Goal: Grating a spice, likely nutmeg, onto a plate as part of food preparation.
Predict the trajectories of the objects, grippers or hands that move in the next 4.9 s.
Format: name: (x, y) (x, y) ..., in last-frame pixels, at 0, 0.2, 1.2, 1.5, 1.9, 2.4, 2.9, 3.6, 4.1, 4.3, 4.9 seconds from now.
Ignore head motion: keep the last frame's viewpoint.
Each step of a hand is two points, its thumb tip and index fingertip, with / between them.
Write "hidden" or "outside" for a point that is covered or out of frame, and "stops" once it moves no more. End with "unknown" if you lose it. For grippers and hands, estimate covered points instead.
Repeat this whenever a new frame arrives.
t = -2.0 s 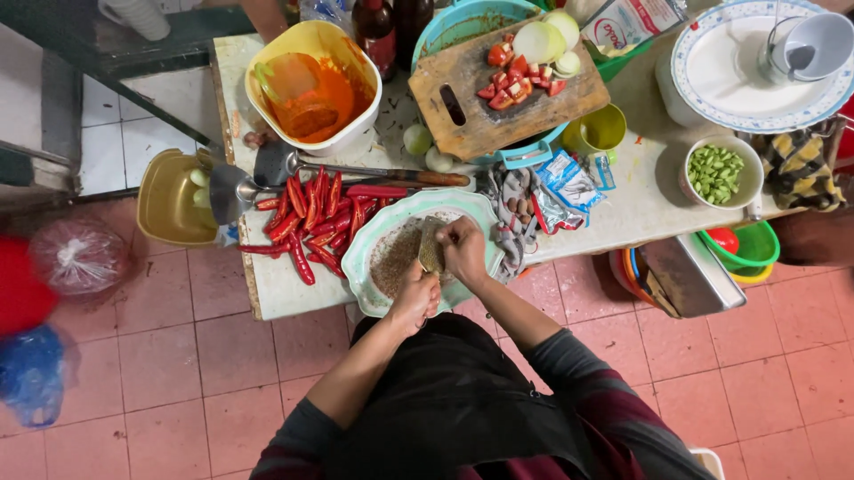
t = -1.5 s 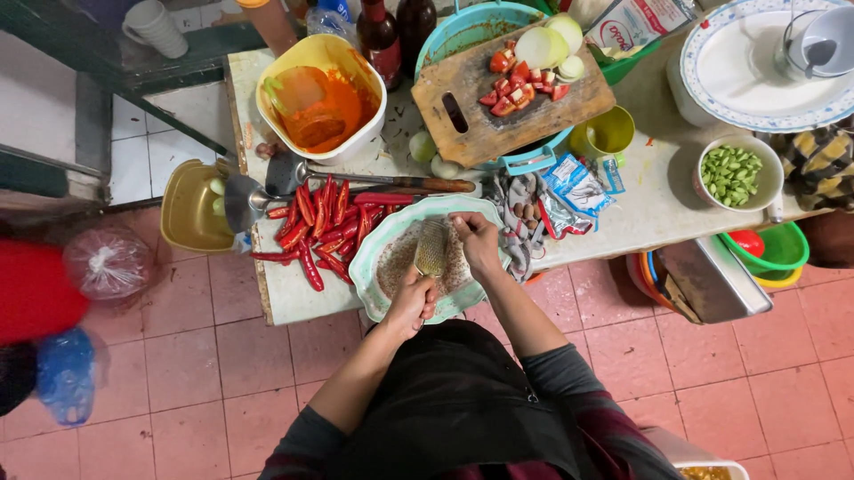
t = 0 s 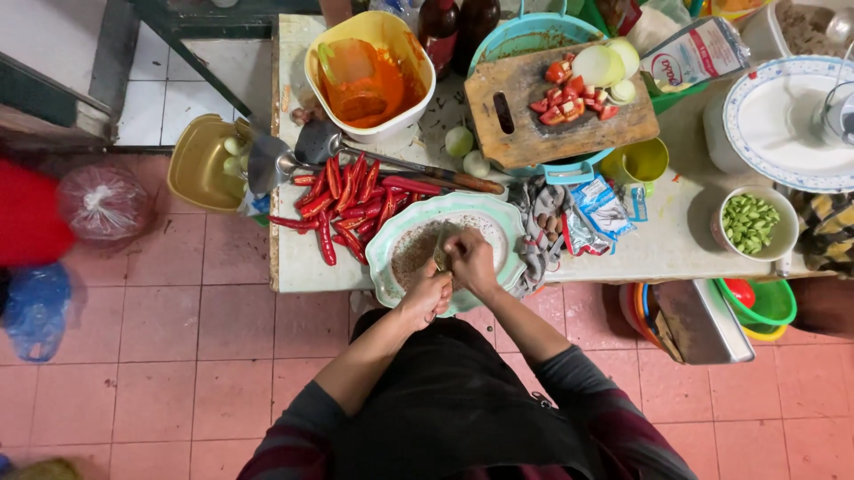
right hand: (450, 245)/(453, 244) (459, 237)/(461, 236) (464, 233)/(467, 232) (464, 232)/(469, 234) (456, 242)/(462, 243) (468, 231)/(473, 233) (473, 238)/(467, 235) (466, 244)/(462, 240) (461, 246)/(461, 245) (458, 236)/(461, 234) (468, 236)/(470, 235)

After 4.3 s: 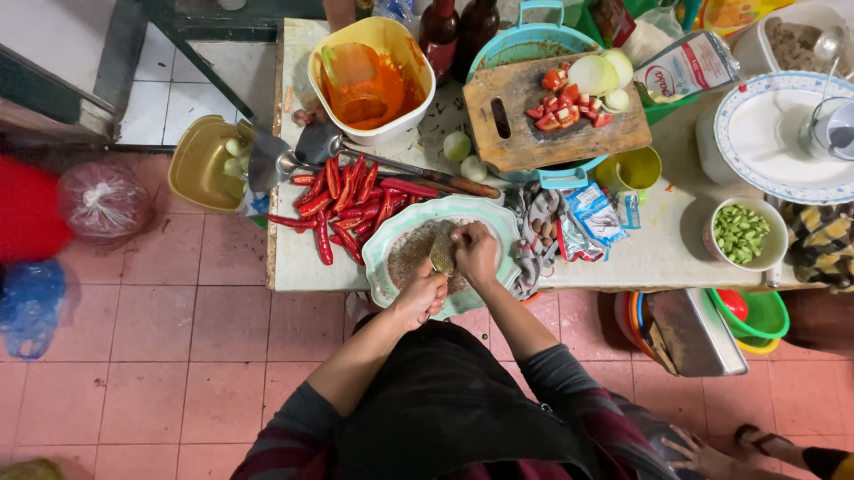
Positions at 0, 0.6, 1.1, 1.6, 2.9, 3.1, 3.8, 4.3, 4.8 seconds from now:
small metal hand grater: (443, 247) (448, 250) (448, 249) (451, 248) (421, 239) (417, 236) (418, 243) (444, 248) (442, 249)
small brown nutmeg piece: hidden (459, 240) (472, 236) (485, 233) hidden hidden (471, 238) hidden hidden
left hand: (445, 276)/(444, 271) (448, 278)/(444, 278) (443, 278)/(443, 273) (443, 275)/(442, 275) (420, 268)/(419, 266) (417, 265)/(414, 265) (417, 273)/(415, 272) (443, 276)/(441, 277) (444, 275)/(444, 271)
right hand: (455, 238)/(457, 237) (464, 238)/(466, 238) (462, 244)/(465, 245) (487, 233)/(488, 232) (482, 231)/(484, 227) (489, 265)/(484, 254) (468, 241)/(469, 235) (461, 245)/(460, 241) (456, 241)/(456, 236)

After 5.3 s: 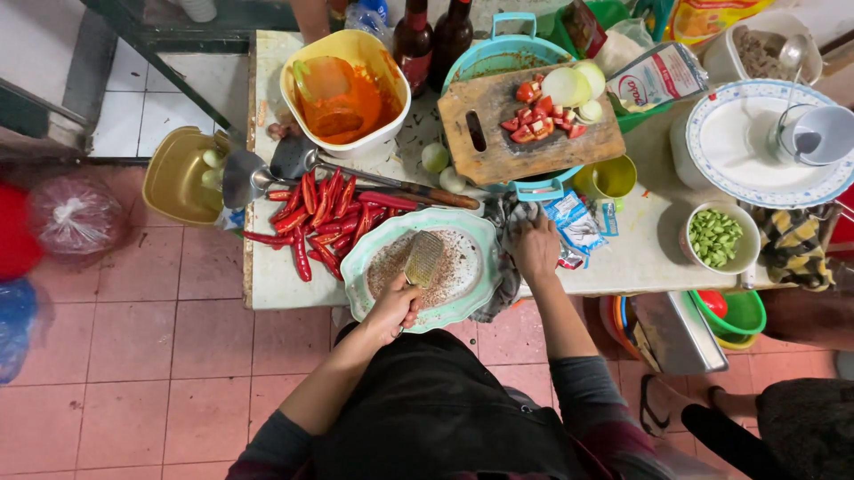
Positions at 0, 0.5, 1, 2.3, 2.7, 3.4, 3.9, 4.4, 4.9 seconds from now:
right hand: (521, 232)/(521, 221) (514, 240)/(516, 231) (479, 252)/(477, 246) (426, 244)/(438, 254) (424, 251)/(435, 258) (433, 238)/(446, 252) (426, 247)/(435, 255) stops

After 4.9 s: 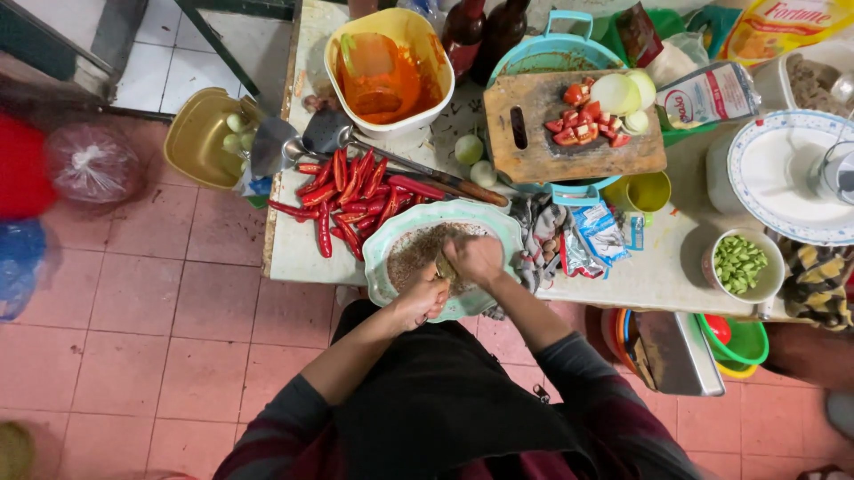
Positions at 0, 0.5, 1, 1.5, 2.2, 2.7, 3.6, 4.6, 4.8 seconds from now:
small metal hand grater: (444, 261) (445, 264) (441, 260) (442, 254) (427, 242) (415, 243) (440, 258) (436, 244) (431, 246)
whole brown nutmeg: hidden hidden hidden hidden hidden hidden (473, 258) (445, 252) (486, 255)
left hand: (448, 283)/(450, 276) (449, 284)/(447, 275) (447, 282)/(447, 275) (444, 277)/(443, 268) (424, 267)/(427, 256) (413, 273)/(414, 266) (435, 289)/(434, 286) (427, 273)/(425, 271) (423, 275)/(421, 271)
right hand: (445, 242)/(457, 254) (445, 241)/(457, 253) (446, 238)/(459, 249) (449, 232)/(461, 250) (477, 230)/(482, 249) (448, 293)/(430, 273) (475, 256)/(478, 253) (455, 262)/(450, 253) (484, 254)/(487, 254)

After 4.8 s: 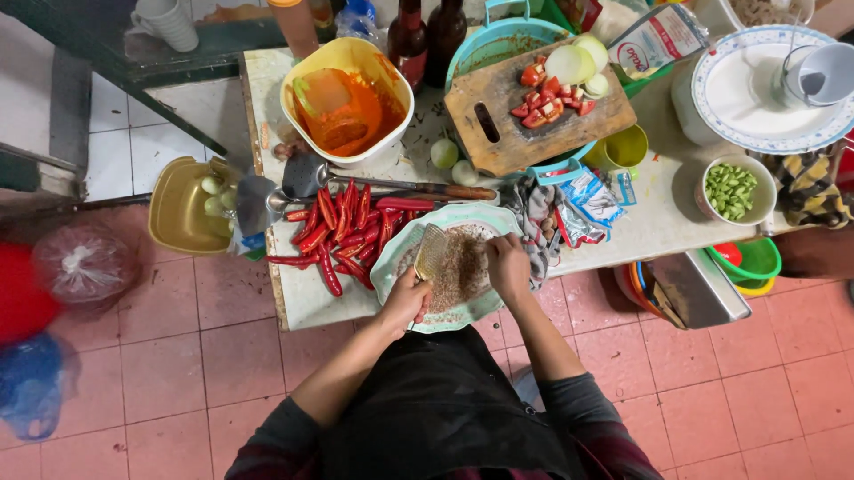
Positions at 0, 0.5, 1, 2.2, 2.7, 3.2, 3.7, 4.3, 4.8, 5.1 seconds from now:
small metal hand grater: (431, 253) (451, 256) (460, 262) (455, 265) (457, 265) (452, 263) (456, 256) (455, 264) stops
whole brown nutmeg: (486, 248) (477, 251) (471, 246) (460, 253) (460, 244) (464, 243) (468, 242) (463, 250) stops
left hand: (430, 283)/(428, 281) (448, 284)/(452, 285) (467, 287)/(470, 297) stops
right hand: (483, 248)/(487, 246) (477, 251)/(476, 239) (469, 251)/(468, 249) (457, 253)/(457, 250) (458, 246)/(462, 244) (456, 261)/(456, 258) (467, 243)/(465, 236) (463, 252)/(463, 248) stops

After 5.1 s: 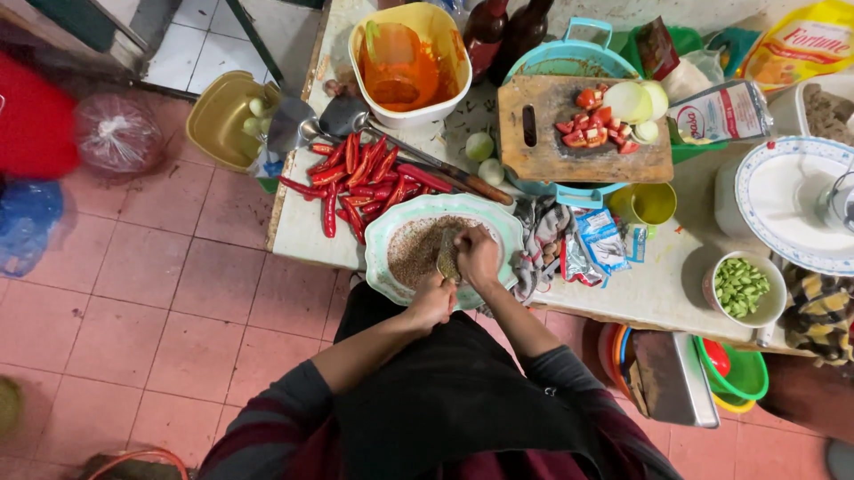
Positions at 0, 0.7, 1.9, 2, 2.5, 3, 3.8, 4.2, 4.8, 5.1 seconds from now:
small metal hand grater: (448, 255) (448, 247) (452, 250) (451, 250) (452, 248) (443, 243) stops
whole brown nutmeg: (460, 241) (456, 253) (468, 236) (465, 244) (475, 230) (466, 229) (457, 232) stops
left hand: (453, 280)/(453, 292) (450, 276)/(451, 286) (454, 277)/(454, 289) (452, 275)/(453, 285) (447, 275)/(447, 284) (434, 267)/(431, 277) (439, 267)/(436, 278) (439, 265)/(436, 273) stops
right hand: (462, 245)/(460, 243) (457, 246)/(458, 244) (464, 237)/(467, 238) (466, 242)/(469, 242) (476, 231)/(481, 235) (465, 228)/(470, 228) (459, 236)/(457, 234) (450, 236)/(453, 236) stops

